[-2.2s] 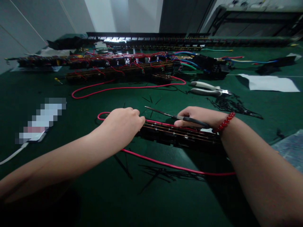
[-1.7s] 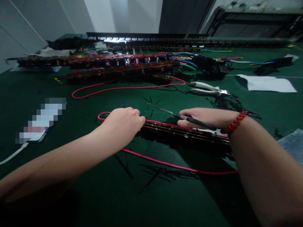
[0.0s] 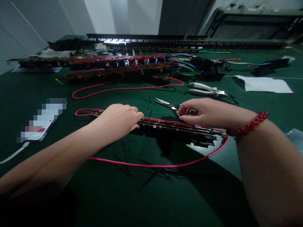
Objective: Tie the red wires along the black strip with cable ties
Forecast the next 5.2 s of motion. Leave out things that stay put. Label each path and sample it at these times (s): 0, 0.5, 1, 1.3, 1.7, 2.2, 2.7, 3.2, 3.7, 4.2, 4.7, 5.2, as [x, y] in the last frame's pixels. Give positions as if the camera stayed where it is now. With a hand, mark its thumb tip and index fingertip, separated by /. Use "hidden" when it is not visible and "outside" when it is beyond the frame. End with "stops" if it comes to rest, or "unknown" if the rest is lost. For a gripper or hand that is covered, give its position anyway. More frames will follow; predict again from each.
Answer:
black strip with red wire: [151, 128] [150, 127] [146, 126] [134, 127] [132, 125] [132, 126] [127, 126] stops
left hand: [140, 124]/[139, 119] [139, 124]/[139, 120] [137, 125]/[136, 119] [125, 124]/[126, 119] [134, 126]/[129, 119] [138, 127]/[134, 121] [132, 128]/[129, 123] stops
right hand: [179, 118]/[179, 117] [178, 134]/[178, 128] [172, 131]/[172, 126] [162, 129]/[158, 123] [171, 133]/[169, 121] [177, 129]/[177, 125] [172, 130]/[171, 125] [167, 148]/[163, 146] [147, 180]/[146, 183] [148, 182]/[149, 185] [149, 183]/[145, 184] [149, 186]/[143, 182]

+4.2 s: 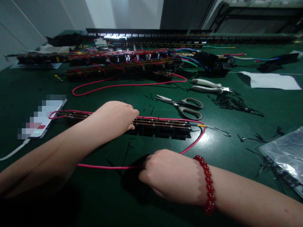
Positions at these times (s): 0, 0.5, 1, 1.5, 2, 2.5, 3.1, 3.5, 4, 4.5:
black cable tie: hidden hidden hidden hidden [156, 146] [162, 135] [172, 110] [171, 112] [170, 115] [167, 116]
left hand: [134, 125]/[131, 120] [134, 125]/[131, 120] [133, 125]/[131, 120] [133, 125]/[132, 120] [133, 125]/[131, 120] [133, 125]/[132, 120] [150, 113]/[144, 105] [169, 107]/[168, 102] [164, 109]/[167, 111] [159, 108]/[162, 110]
right hand: [151, 180]/[151, 183] [151, 182]/[147, 182] [152, 184]/[145, 180] [149, 171]/[146, 173] [165, 143]/[165, 147] [167, 134]/[168, 135] [175, 108]/[179, 107] [175, 118]/[176, 117] [174, 119]/[174, 117] [174, 124]/[172, 121]

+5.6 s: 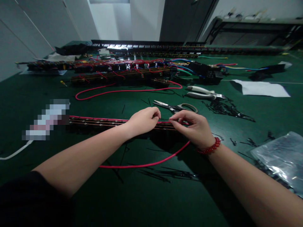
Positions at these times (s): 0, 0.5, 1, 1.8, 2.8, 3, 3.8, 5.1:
black cable tie: [164, 120] [167, 117] [170, 119] [171, 121] [169, 124] [167, 124] [165, 124] [165, 122]
left hand: [156, 117]/[159, 119] [159, 117]/[161, 118] [161, 120]/[162, 123] [161, 120]/[162, 122] [161, 119]/[164, 123] [160, 120]/[164, 124] [159, 120]/[162, 121] [162, 121]/[165, 119]
right hand: [170, 121]/[169, 120] [174, 118]/[173, 116] [178, 115]/[181, 113] [180, 117]/[180, 116] [175, 129]/[175, 130] [173, 129]/[174, 132] [169, 127]/[172, 133] [167, 124]/[167, 124]

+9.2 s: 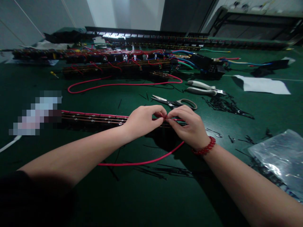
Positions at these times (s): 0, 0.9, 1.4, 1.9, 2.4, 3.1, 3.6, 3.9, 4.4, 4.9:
left hand: [161, 118]/[166, 118] [159, 118]/[163, 120] [159, 118]/[163, 120] [161, 119]/[163, 119] [165, 117]/[164, 119] [168, 115]/[167, 116] [166, 115]/[167, 115] [166, 114]/[165, 115] [166, 113]/[165, 115] [164, 112]/[164, 116]
right hand: [168, 118]/[167, 120] [169, 117]/[168, 120] [172, 115]/[170, 119] [165, 122]/[165, 114] [166, 132]/[168, 123] [167, 133]/[169, 123] [167, 132]/[165, 123] [167, 132]/[168, 125] [166, 133]/[168, 125] [168, 132]/[166, 121]

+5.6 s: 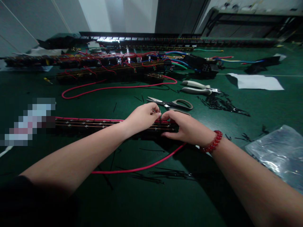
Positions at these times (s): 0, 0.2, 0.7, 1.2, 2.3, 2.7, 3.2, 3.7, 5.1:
scissors with grey-black handles: [169, 105] [169, 105] [169, 105] [170, 106] [176, 103] [177, 107] [202, 117] [198, 124] [180, 125]
right hand: [164, 134]/[161, 122] [163, 134]/[161, 123] [163, 128]/[161, 120] [177, 110]/[176, 105] [179, 109]/[181, 103] [179, 113]/[182, 110] [212, 126]/[214, 119] [204, 135]/[205, 130] [180, 140]/[189, 130]

